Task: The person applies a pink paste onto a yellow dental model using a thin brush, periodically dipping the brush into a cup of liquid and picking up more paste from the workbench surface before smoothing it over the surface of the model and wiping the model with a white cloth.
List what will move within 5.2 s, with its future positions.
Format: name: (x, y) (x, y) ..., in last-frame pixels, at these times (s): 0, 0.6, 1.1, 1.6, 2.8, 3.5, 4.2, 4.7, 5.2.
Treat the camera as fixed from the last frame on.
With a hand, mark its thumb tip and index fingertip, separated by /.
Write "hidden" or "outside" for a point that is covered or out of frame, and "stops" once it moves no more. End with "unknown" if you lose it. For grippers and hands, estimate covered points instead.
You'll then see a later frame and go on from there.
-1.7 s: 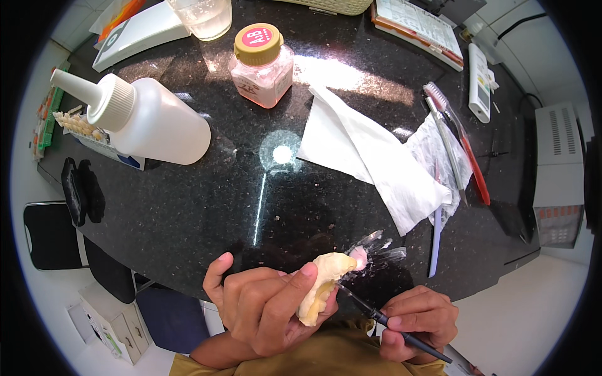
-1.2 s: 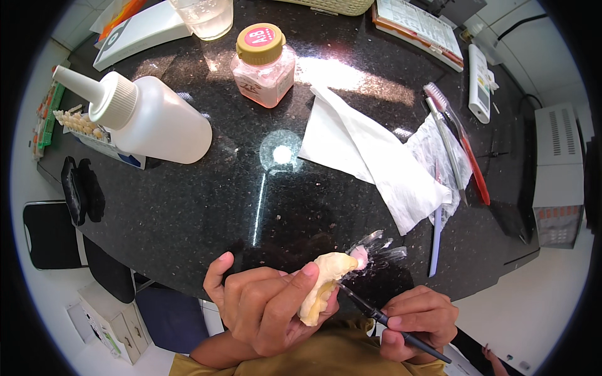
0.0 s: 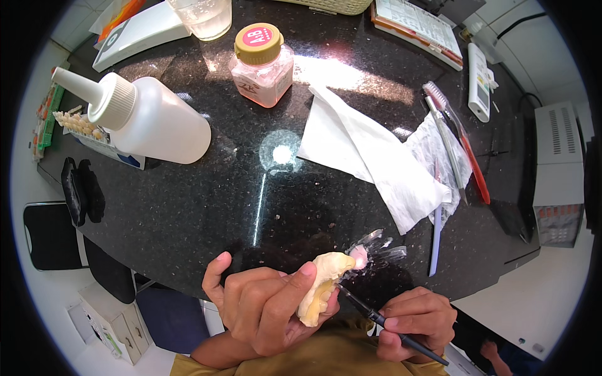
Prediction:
yellow dental model: (322, 283) (324, 283) (321, 283) (304, 276) (326, 275) (307, 271) (315, 276) stops
thin dark brush: (391, 326) (391, 328) (389, 328) (420, 308) hidden (493, 212) (447, 301) (427, 307) (426, 308)
left hand: (321, 292)/(302, 273) (323, 291)/(302, 278) (320, 290)/(300, 278) (308, 274)/(290, 263) (330, 278)/(314, 262) (311, 273)/(292, 259) (320, 276)/(302, 257) (318, 282)/(298, 264) (317, 282)/(298, 265)
right hand: (372, 328)/(391, 320) (373, 327)/(389, 322) (370, 327)/(386, 322) (392, 310)/(411, 300) unknown

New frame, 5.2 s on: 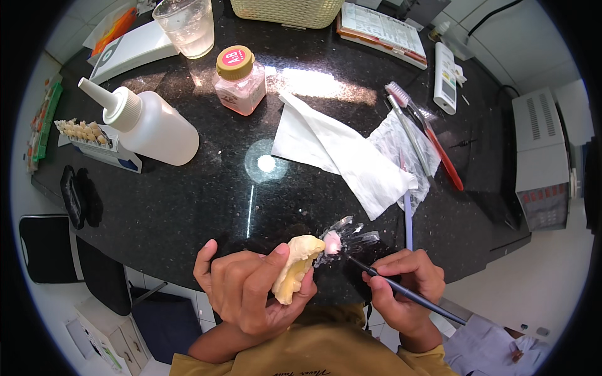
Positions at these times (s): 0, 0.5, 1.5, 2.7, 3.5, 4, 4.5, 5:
thin dark brush: (406, 291) (407, 293) (376, 307) (375, 307) (375, 306) (377, 306) stops
left hand: (299, 271)/(278, 251) (298, 272)/(279, 251) (299, 274)/(283, 255) (303, 274)/(285, 256) (303, 275)/(286, 259) (302, 275)/(288, 258) (301, 276)/(288, 258) (305, 272)/(281, 252)
right hand: (367, 280)/(381, 269) (366, 281)/(382, 270) (358, 307)/(368, 295) (352, 306)/(362, 293) (354, 303)/(362, 290) stops

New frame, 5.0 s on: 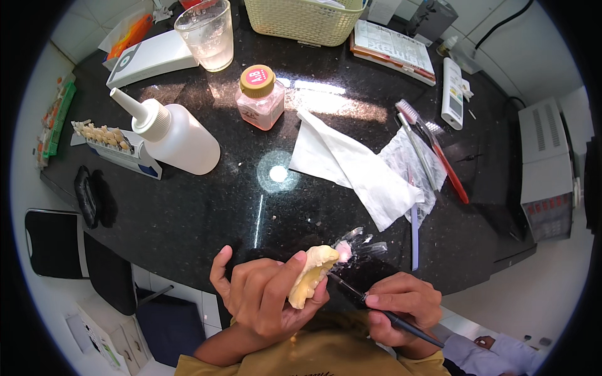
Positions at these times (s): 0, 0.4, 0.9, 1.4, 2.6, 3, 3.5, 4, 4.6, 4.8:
yellow dental model: (312, 273) (311, 272) (310, 273) (306, 279) (348, 161) (340, 166) (339, 168) (340, 165) (346, 164) (349, 162)
thin dark brush: (386, 313) (384, 314) (383, 315) (438, 250) (491, 175) (443, 183) (423, 180) (421, 180) (505, 178) (457, 171)
white tissue cloth: (352, 165) (352, 165) (352, 165) (352, 165) (423, 154) (381, 167) (376, 174) (373, 173) (431, 142) (396, 142)
left hand: (316, 279)/(295, 259) (317, 278)/(294, 259) (316, 278)/(297, 254) (309, 284)/(292, 262) (343, 181)/(346, 141) (343, 184)/(352, 136) (337, 188)/(352, 134) (340, 187)/(350, 136) (336, 180)/(346, 136) (339, 178)/(351, 131)
right hand: (365, 309)/(368, 297) (363, 306)/(367, 295) (363, 308)/(367, 297) (396, 241)/(400, 218) (439, 154)/(458, 138) (384, 190)/(389, 161) (368, 207)/(371, 162) (366, 208)/(372, 164) (461, 145)/(472, 140) (410, 156)/(428, 139)

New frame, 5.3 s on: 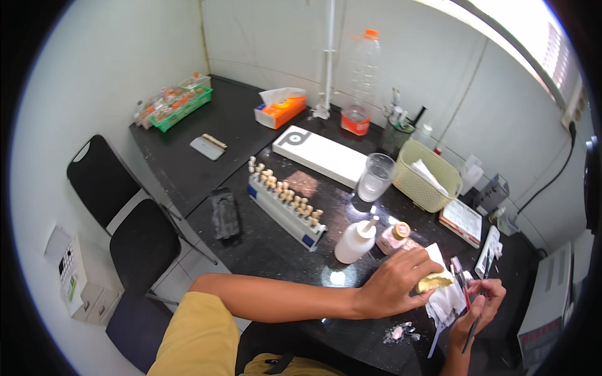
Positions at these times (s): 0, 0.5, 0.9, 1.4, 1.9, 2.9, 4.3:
yellow dental model: (435, 281) (432, 281) (429, 283) (420, 270) (418, 257) (424, 278) (424, 280)
thin dark brush: (477, 315) (487, 249) (398, 140) (513, 229) (476, 316) (425, 366) (422, 371)
left hand: (427, 292)/(439, 267) (427, 289)/(435, 268) (425, 292)/(433, 272) (420, 279)/(423, 261) (421, 270)/(424, 254) (417, 286)/(426, 269) (414, 287)/(427, 269)
right hand: (480, 296)/(481, 284) (475, 238)/(473, 236) (385, 156)/(396, 159) (490, 213)/(494, 213) (471, 308)/(473, 307) (409, 355)/(414, 354) (403, 361)/(412, 359)

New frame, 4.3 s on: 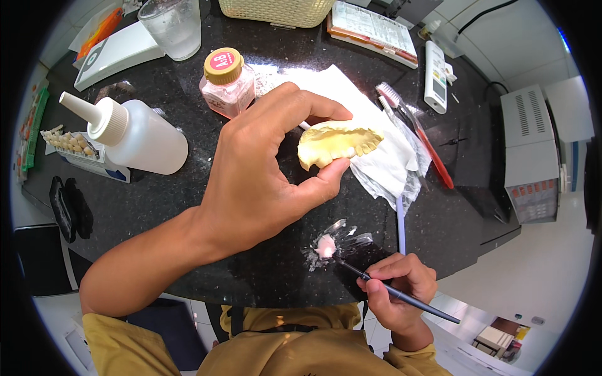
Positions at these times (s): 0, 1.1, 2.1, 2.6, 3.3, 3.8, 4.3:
yellow dental model: (338, 143) (352, 213) (354, 220) stops
left hand: (324, 161)/(335, 120) (346, 221)/(369, 187) (353, 227)/(376, 197) (353, 228)/(375, 199) stops
right hand: (364, 282)/(377, 276) (377, 285)/(408, 280) (369, 276)/(396, 271) stops

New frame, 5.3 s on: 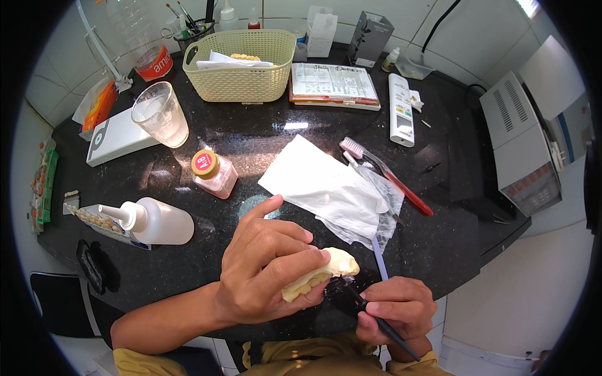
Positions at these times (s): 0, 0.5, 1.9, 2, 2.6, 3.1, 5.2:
yellow dental model: (322, 273) (322, 273) (313, 251) (314, 251) (315, 250) hidden (327, 271)
left hand: (327, 275)/(330, 254) (329, 277)/(330, 255) (310, 257)/(314, 229) stops

